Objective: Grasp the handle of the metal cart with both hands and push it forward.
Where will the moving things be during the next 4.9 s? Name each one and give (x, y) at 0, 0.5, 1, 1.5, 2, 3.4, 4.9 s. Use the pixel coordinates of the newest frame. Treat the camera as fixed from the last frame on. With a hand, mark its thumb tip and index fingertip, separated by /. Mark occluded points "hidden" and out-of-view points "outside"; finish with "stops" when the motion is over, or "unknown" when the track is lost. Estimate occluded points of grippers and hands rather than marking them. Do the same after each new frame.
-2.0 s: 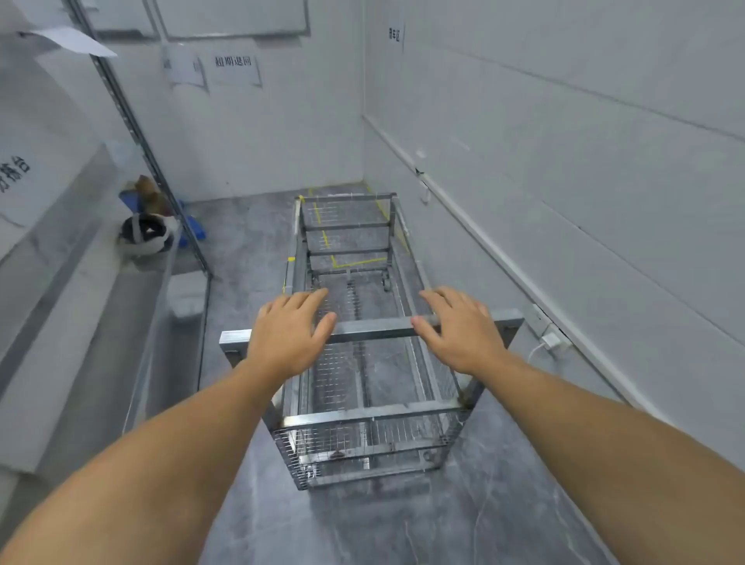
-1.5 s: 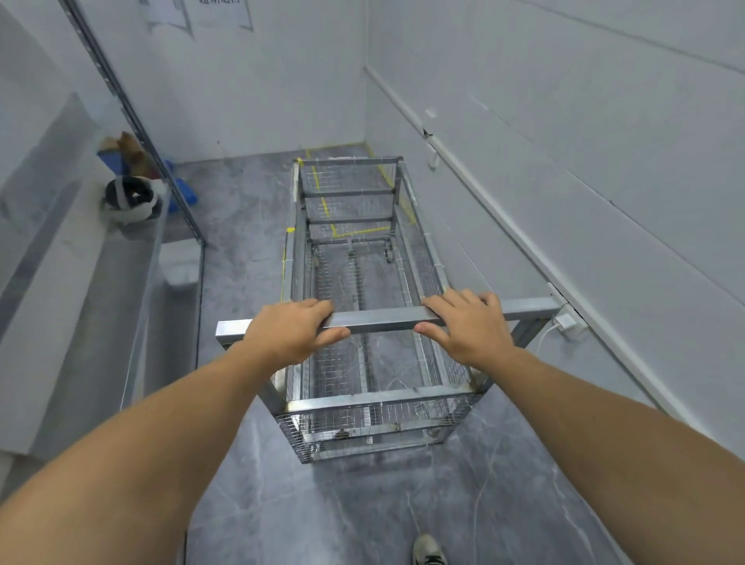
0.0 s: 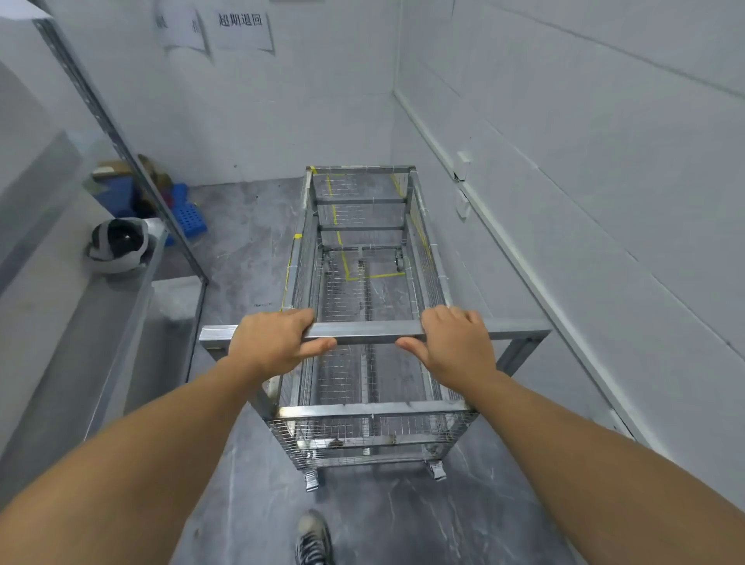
metal wire cage cart: (367, 326) (333, 236) (331, 178) (342, 133) (336, 104) (346, 87) (342, 85)
left hand: (335, 338)/(300, 333) (312, 245)/(286, 244) (313, 186)/(293, 187) (326, 141)/(309, 145) (330, 110)/(314, 113) (334, 91)/(320, 95) (329, 90)/(316, 94)
right hand: (401, 336)/(432, 334) (362, 245)/(389, 249) (353, 187)/(377, 193) (360, 141)/(379, 150) (359, 113)/(376, 119) (361, 94)/(374, 99) (357, 95)/(371, 99)

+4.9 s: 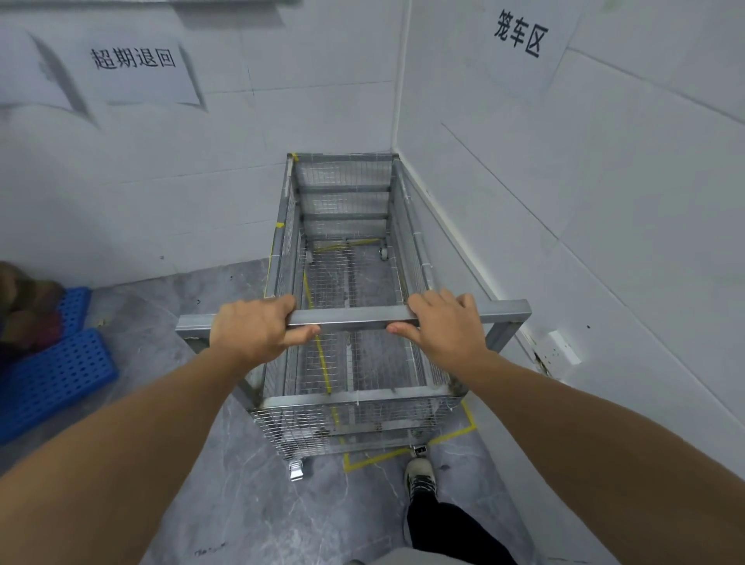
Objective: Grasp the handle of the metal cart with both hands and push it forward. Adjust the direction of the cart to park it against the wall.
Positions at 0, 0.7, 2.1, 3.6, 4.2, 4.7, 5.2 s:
metal wire cage cart: (352, 315) (363, 311) (327, 311) (326, 318) (308, 318) (314, 314) (278, 305)
left hand: (319, 328)/(284, 317) (321, 327)/(282, 319) (316, 324)/(282, 315) (301, 332)/(286, 317) (261, 329)/(243, 319) (252, 329)/(252, 320) (236, 322)/(269, 303)
right hand: (389, 324)/(416, 317) (388, 321)/(418, 312) (371, 321)/(408, 312) (367, 326)/(387, 309) (359, 323)/(384, 312) (356, 319)/(381, 312) (363, 304)/(388, 302)

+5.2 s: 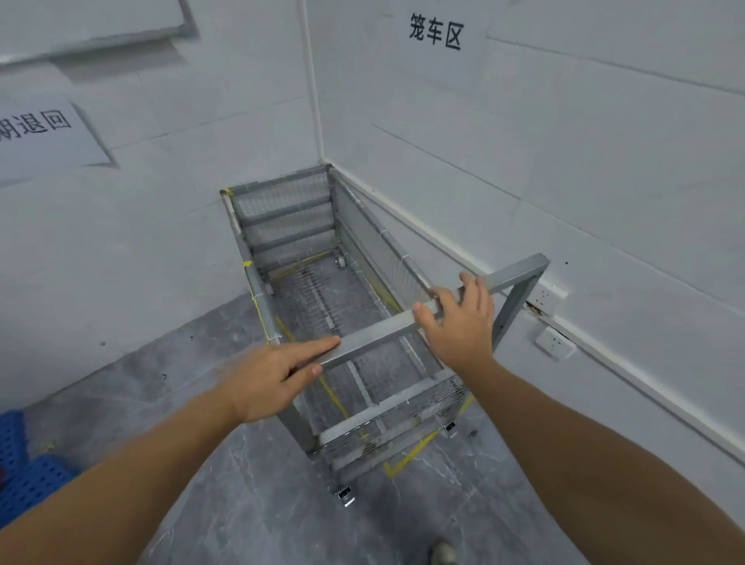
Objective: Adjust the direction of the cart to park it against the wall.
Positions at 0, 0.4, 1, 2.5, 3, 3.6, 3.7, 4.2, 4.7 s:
metal wire cage cart: (343, 332) (322, 323) (313, 318) (369, 280) (378, 267) (412, 281) (413, 285) (440, 288) (486, 266)
left hand: (323, 360)/(340, 332) (320, 366)/(333, 339) (325, 360)/(337, 333) (429, 311)/(431, 285) (449, 293)/(448, 273) (447, 296)/(444, 275) (448, 298)/(444, 279) (469, 282)/(450, 278) (469, 256)/(448, 280)
right hand: (419, 303)/(432, 295) (406, 302)/(462, 292) (411, 301)/(467, 292) (469, 258)/(508, 248) (483, 241)/(520, 233) (487, 247)/(517, 235) (490, 248)/(516, 234) (503, 239)/(503, 225) (519, 226)/(505, 231)

